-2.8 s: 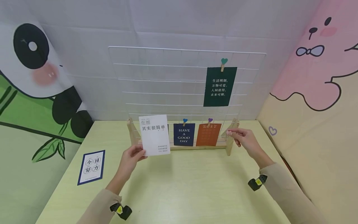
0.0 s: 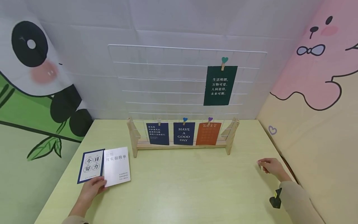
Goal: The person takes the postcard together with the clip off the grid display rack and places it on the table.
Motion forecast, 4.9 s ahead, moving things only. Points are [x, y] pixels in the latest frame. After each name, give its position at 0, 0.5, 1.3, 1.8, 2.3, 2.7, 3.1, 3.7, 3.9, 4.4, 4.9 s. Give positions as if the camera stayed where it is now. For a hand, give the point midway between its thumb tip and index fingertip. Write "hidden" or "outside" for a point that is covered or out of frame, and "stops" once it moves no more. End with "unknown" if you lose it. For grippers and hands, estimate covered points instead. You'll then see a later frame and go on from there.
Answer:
left hand: [102, 180] [102, 180] [102, 178] [100, 178] [99, 163] [104, 154] [111, 147] [125, 142] [126, 142] [138, 138] [143, 135]
right hand: [252, 162] [255, 165] [256, 164] [257, 164] [253, 157] [250, 149] [246, 143] [239, 139] [236, 137] [233, 132] [230, 128]

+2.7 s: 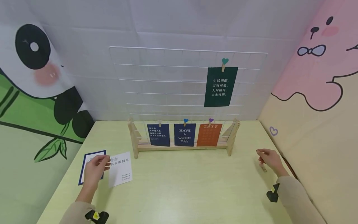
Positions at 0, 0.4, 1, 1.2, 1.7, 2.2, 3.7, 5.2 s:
left hand: [105, 156] [112, 148] [126, 143] [127, 143] [139, 139] [144, 137] [159, 124] [181, 111]
right hand: [252, 151] [247, 144] [240, 140] [237, 138] [234, 133] [231, 129] [230, 113] [227, 88]

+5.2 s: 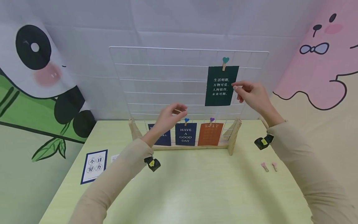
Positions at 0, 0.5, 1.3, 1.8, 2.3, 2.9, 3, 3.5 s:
left hand: [182, 111] [192, 106] [200, 102] [202, 101] [203, 102] stops
right hand: [228, 87] [226, 69] [224, 60] [220, 59] stops

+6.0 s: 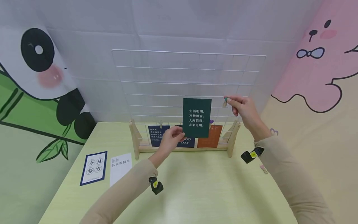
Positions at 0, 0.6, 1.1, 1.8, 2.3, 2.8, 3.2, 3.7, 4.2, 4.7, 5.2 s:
dark green postcard with white text: [197, 118] [186, 125] [178, 131] [166, 139] [160, 149] [154, 156] [151, 161] [150, 166] [149, 170] stops
wooden clip with teal heart: [225, 101] [230, 112] [235, 120] [241, 129] [245, 135] [249, 139] [252, 145] [255, 156] [256, 163] [257, 168] [257, 169]
left hand: [179, 132] [170, 139] [163, 146] [152, 154] [146, 163] [140, 169] [138, 174] [135, 180] [134, 184] [134, 183] [133, 181]
right hand: [220, 99] [224, 109] [229, 116] [235, 126] [239, 132] [244, 136] [247, 142] [249, 153] [249, 160] [251, 166] [252, 168]

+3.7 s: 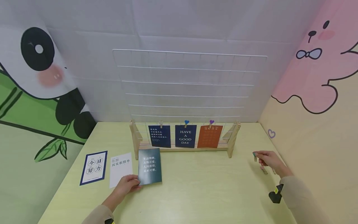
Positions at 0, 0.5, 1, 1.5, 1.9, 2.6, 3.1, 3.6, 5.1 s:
wooden clip with teal heart: [255, 156] [256, 164] [257, 168] [257, 169] stops
left hand: [135, 180] [134, 183] [134, 183] [133, 181] [133, 180] [131, 172] [132, 159] [136, 156] [145, 153]
right hand: [249, 153] [249, 160] [251, 166] [252, 169] [252, 168] [250, 157] [242, 149] [234, 145] [213, 145]

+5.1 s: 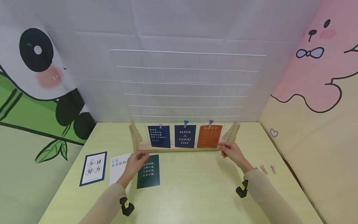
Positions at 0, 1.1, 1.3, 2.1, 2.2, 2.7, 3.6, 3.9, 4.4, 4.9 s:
left hand: [144, 154] [149, 151] [149, 150] [149, 146] [148, 145] [148, 143] [146, 140] [145, 139] [145, 137] [146, 136]
right hand: [213, 145] [198, 142] [196, 141] [186, 139] [185, 139] [181, 136] [173, 132] [171, 132] [166, 130] [161, 127]

